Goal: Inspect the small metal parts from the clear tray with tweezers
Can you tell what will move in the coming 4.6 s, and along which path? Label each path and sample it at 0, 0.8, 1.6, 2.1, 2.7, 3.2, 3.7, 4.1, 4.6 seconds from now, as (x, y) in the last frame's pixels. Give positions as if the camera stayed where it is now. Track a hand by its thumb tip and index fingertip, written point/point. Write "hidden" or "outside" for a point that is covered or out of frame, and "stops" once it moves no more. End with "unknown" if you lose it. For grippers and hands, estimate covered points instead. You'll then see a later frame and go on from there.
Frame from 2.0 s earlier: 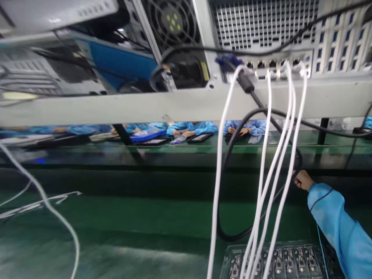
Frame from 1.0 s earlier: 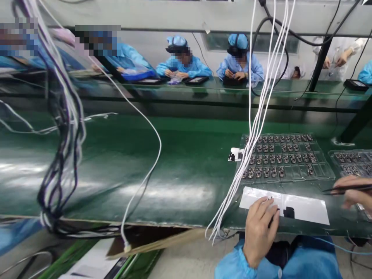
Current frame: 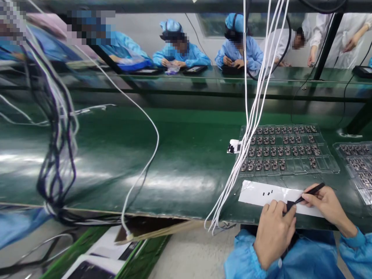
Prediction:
black tweezers: (309, 194) (313, 190) (324, 198) (322, 218) (321, 221) (322, 224) (313, 230) (325, 210) (323, 206)
left hand: (293, 219)/(297, 206) (291, 212)/(296, 209) (295, 207)/(296, 212) (298, 205)/(297, 215) (298, 206)/(297, 214) (297, 198)/(297, 204) (298, 200)/(289, 192) (300, 204)/(289, 191) (301, 209)/(290, 192)
right hand: (302, 195)/(304, 194) (307, 188)/(310, 189) (313, 201)/(312, 198) (313, 218)/(309, 213) (313, 221)/(307, 217) (314, 221)/(310, 215) (308, 225)/(300, 219) (313, 212)/(311, 206) (312, 209)/(309, 204)

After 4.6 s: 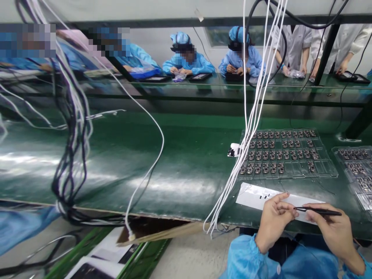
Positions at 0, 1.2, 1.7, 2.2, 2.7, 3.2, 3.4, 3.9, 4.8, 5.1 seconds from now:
black tweezers: (320, 211) hidden hidden (354, 209) (340, 192) (329, 192) (329, 191) (327, 188) (330, 199) (331, 198)
small metal part: hidden hidden hidden (303, 156) (305, 190) stops
left hand: (298, 213)/(288, 196) (311, 156)/(314, 140) (310, 157)/(318, 146) (314, 159)/(309, 134) (311, 193)/(299, 181) (306, 189)/(300, 189) (305, 194)/(295, 183) (310, 192)/(303, 193) (311, 195)/(303, 190) (315, 201)/(305, 190)

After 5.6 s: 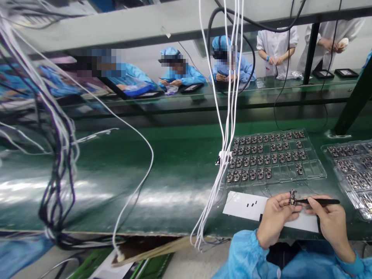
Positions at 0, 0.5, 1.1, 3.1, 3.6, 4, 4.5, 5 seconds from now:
black tweezers: (319, 201) (319, 203) (319, 209) hidden (298, 101) (289, 190) (293, 192) (342, 205)
right hand: (309, 199)/(309, 199) (309, 201)/(309, 201) (309, 209)/(309, 206) (289, 90)/(288, 92) (286, 107)/(286, 114) (280, 194)/(281, 190) (287, 193)/(287, 193) (336, 203)/(332, 201)

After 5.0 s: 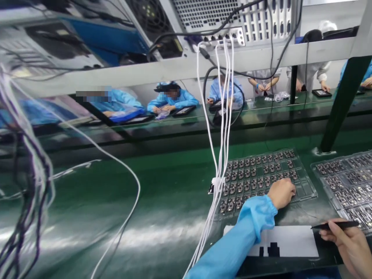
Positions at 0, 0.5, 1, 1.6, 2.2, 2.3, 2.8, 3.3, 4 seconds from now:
black tweezers: (335, 226) (348, 225) (344, 221) (341, 217) (312, 209) (310, 210) (305, 216) (304, 217) (304, 219)
small metal part: hidden hidden hidden (278, 163) (287, 220) (287, 220) (285, 221) stops
left hand: (293, 194)/(295, 195) (292, 193)/(292, 192) (291, 180)/(294, 180) (281, 166)/(277, 166) (291, 223)/(290, 219) (291, 226)/(289, 220) (291, 231)/(287, 220) (291, 230)/(288, 220) (288, 223)/(288, 220)
right hand: (329, 224)/(326, 222) (340, 225)/(335, 222) (343, 220)/(336, 220) (338, 214)/(334, 215) (308, 208)/(307, 208) (305, 210)/(305, 210) (296, 216)/(297, 218) (296, 216)/(296, 218) (295, 219)/(295, 220)

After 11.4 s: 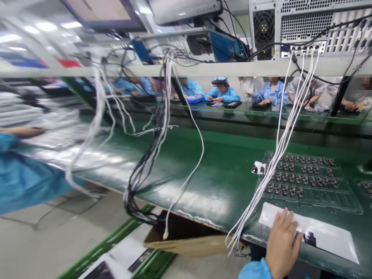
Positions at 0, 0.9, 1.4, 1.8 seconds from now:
small white backing scrap with black stickers: (259, 168) (257, 168) (229, 174) (242, 171)
left hand: (300, 235)/(301, 225) (256, 156)/(254, 158) (227, 169)/(221, 174) (252, 205)/(253, 200)

